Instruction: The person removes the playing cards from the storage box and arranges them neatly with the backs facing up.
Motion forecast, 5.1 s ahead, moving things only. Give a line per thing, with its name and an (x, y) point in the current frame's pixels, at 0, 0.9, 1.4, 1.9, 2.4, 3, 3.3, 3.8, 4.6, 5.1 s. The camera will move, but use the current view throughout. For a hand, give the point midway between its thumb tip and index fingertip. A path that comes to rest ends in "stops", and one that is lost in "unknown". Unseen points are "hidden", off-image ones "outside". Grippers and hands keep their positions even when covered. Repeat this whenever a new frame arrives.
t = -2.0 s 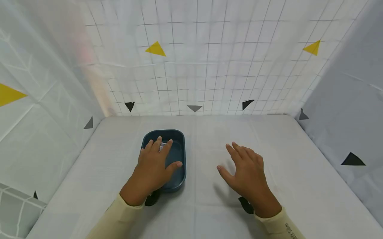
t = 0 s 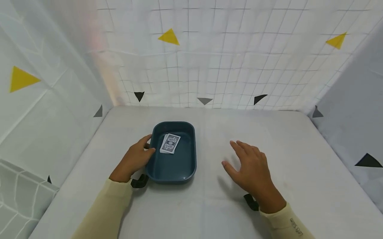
blue-backed playing card: (171, 143) (171, 143) (171, 143) (171, 143) (171, 143) (170, 144) (168, 142) (168, 141) (179, 131) (193, 129)
right hand: (231, 153) (196, 136) (177, 131) (176, 141) (175, 144) (177, 145) (175, 144) (175, 142) (189, 133) (200, 131)

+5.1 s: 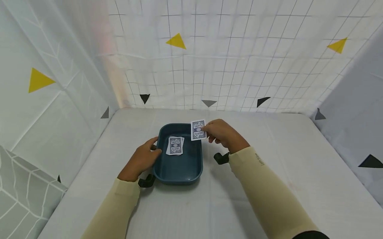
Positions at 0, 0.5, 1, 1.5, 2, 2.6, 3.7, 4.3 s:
blue-backed playing card: (199, 130) (207, 131) (209, 135) (209, 139) (208, 141) stops
right hand: (206, 131) (215, 133) (217, 136) (216, 140) (216, 142) (218, 146) (217, 138) (197, 129)

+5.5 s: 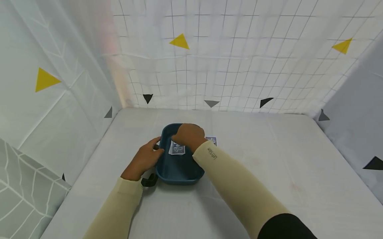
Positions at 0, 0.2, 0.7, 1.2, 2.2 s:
blue-backed playing card: (178, 147) (178, 147) (177, 147) (176, 147) (175, 139)

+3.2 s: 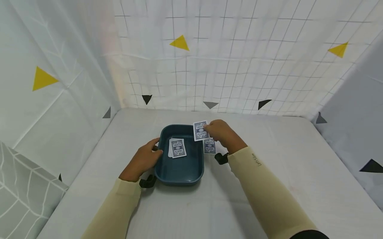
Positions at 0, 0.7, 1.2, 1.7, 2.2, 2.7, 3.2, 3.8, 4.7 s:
blue-backed playing card: (201, 131) (224, 134) (228, 140) (227, 143) (227, 144) (226, 145) stops
right hand: (210, 130) (233, 135) (237, 142) (236, 145) (236, 146) (236, 148) (235, 141) (228, 133) (200, 129)

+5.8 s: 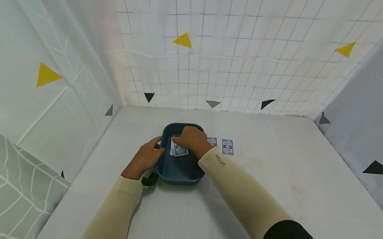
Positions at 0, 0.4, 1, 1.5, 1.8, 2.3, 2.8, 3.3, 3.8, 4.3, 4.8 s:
blue-backed playing card: (181, 147) (180, 147) (179, 147) (178, 144) (178, 141) (183, 135) (198, 132) (215, 129) (234, 132) (245, 138) (247, 144)
right hand: (182, 139) (181, 148) (183, 150) (185, 146) (184, 142) (188, 137) (204, 134) (221, 131) (241, 135) (253, 142) (257, 148)

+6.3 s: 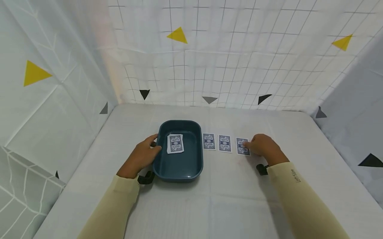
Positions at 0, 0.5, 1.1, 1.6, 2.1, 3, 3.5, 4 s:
right hand: (253, 148) (251, 140) (230, 127) (209, 124) (188, 125) (179, 141) (180, 145) (182, 147)

